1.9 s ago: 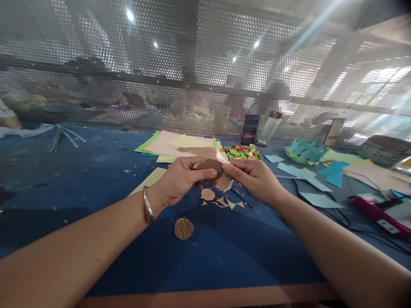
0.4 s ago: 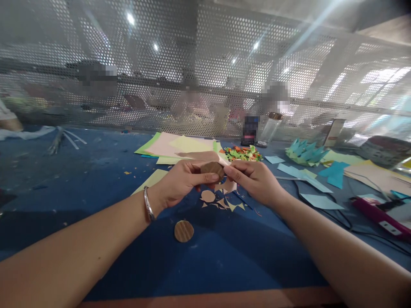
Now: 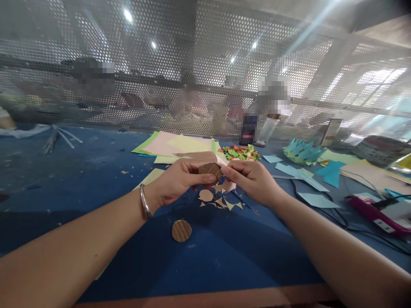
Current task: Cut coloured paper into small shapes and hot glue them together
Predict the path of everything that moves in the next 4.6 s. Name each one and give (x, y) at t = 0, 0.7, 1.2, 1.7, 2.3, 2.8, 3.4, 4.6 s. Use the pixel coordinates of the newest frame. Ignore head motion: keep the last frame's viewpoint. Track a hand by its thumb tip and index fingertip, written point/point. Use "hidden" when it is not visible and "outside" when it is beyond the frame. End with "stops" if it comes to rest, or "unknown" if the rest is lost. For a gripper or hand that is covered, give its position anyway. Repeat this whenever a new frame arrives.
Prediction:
larger brown cardboard disc: (209, 172) (209, 174) (208, 174) (209, 174) (211, 177) (199, 147) (212, 167) (211, 172)
pink paper sheet with cut-outs: (202, 158) (202, 157) (202, 157) (203, 157) (200, 156) (205, 156) (215, 189) (215, 189)
left hand: (220, 180)/(220, 179) (218, 181)/(219, 181) (218, 180)/(217, 182) (218, 182)/(221, 180) (221, 188)/(218, 186) (204, 147)/(205, 144) (217, 164)/(218, 164) (220, 170)/(220, 173)
right hand: (222, 169)/(230, 185) (221, 170)/(229, 186) (221, 170)/(228, 186) (220, 170)/(229, 186) (216, 176)/(223, 180) (222, 165)/(221, 173) (228, 159)/(226, 175) (221, 168)/(231, 184)

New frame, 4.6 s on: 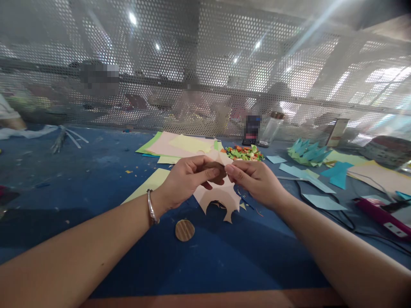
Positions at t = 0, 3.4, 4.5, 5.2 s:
larger brown cardboard disc: (215, 171) (216, 172) (222, 174) (226, 191)
small metal snips: (230, 165) hidden outside (387, 276)
left hand: (224, 169)/(224, 172) (224, 173)/(225, 175) (229, 175)/(230, 175) (236, 193)/(238, 195)

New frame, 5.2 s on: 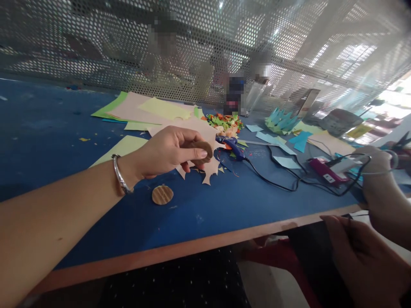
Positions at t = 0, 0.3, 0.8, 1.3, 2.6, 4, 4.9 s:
larger brown cardboard disc: (201, 152) (203, 154) (203, 148) (208, 150) (204, 151) (198, 150) (192, 161)
small metal snips: (319, 208) (310, 190) (224, 147) (225, 144) (221, 142) (211, 138) (219, 141)
left hand: (211, 154)/(214, 156) (213, 154)/(216, 158) (210, 143)/(212, 145) (216, 144)/(214, 147) (215, 145)/(217, 147) (209, 135)/(211, 143) (206, 160)/(206, 151)
right hand: (328, 220)/(331, 220) (293, 186)/(290, 179) (223, 146)/(228, 160) (223, 144)/(226, 161) (221, 141)/(233, 159) (212, 135)/(221, 154) (218, 140)/(228, 155)

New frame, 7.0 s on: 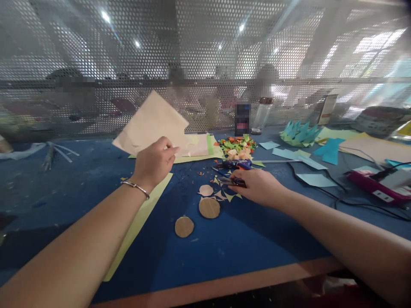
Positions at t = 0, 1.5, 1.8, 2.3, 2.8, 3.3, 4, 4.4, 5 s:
pink paper sheet with cut-outs: (153, 126) (173, 151) stops
pink paper circle: hidden (212, 208) (207, 177) (218, 176) (217, 178) (223, 179) (224, 178) (222, 181) (226, 180)
left hand: (173, 153)/(180, 150) (215, 205)/(209, 205) (213, 180)/(206, 176) (224, 175)/(216, 175) (224, 175)/(223, 171) (230, 179)/(230, 175) (233, 181)/(226, 177) (226, 185)/(225, 192) (229, 184)/(226, 189)
right hand: (232, 186)/(232, 183) (232, 188)/(234, 183) (233, 189)/(236, 183) (230, 187)/(220, 176) (229, 184)/(223, 183) (230, 180)/(232, 182) (230, 180)/(231, 179) (228, 182)/(231, 179) (231, 186)/(234, 188)

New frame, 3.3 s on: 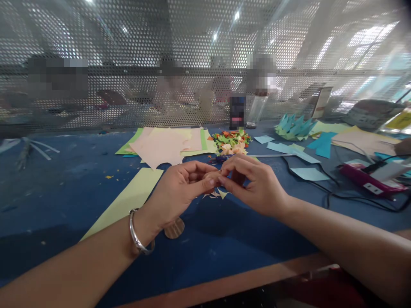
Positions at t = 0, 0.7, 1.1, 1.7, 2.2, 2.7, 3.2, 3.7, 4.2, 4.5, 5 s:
left hand: (221, 178)/(221, 173) (224, 181)/(217, 175) (217, 184)/(217, 191) (221, 183)/(218, 188) (220, 177)/(210, 187) (213, 187)/(206, 193) (210, 175)/(209, 168) (216, 184)/(210, 184) (219, 179)/(218, 182) (221, 182)/(222, 195) (215, 189)/(219, 199)
right hand: (222, 179)/(224, 180) (221, 179)/(223, 177) (220, 181)/(223, 177) (223, 185)/(226, 187) (224, 183)/(225, 179) (226, 188)/(229, 189) (228, 188)/(232, 189) (226, 183)/(223, 182) (221, 187)/(216, 188) (223, 185)/(222, 187) (222, 185)/(223, 188)

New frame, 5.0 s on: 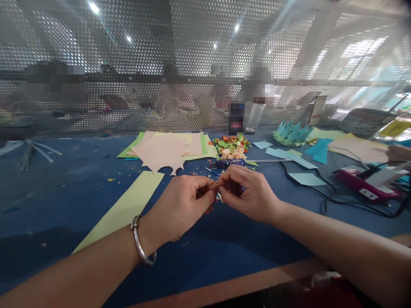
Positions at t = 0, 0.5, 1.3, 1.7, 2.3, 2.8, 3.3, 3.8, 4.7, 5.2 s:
smaller brown cardboard disc: (175, 238) (175, 238) (175, 238) (175, 238) (175, 238) (173, 222) (169, 217) (165, 212) hidden hidden
pink paper circle: (215, 185) (213, 188) (212, 193) (211, 195) (212, 198) (209, 207) (208, 207) stops
yellow-green paper circle: hidden hidden hidden hidden hidden (177, 233) (175, 232) (199, 197) (206, 187) (210, 186)
left hand: (216, 192)/(219, 202) (221, 190)/(219, 202) (221, 196)/(212, 207) (222, 201)/(216, 211) (198, 219)/(193, 218) (171, 225)/(179, 217) (172, 228)/(176, 223) (204, 199)/(201, 187) (212, 188)/(207, 183) (221, 195)/(219, 187)
right hand: (222, 189)/(223, 191) (219, 187)/(220, 190) (216, 189)/(219, 193) (216, 192)/(220, 195) (214, 195)/(222, 198) (212, 205)/(220, 207) (210, 206)/(219, 208) (218, 204)/(216, 206) (217, 198)/(211, 196) (220, 186)/(222, 190)

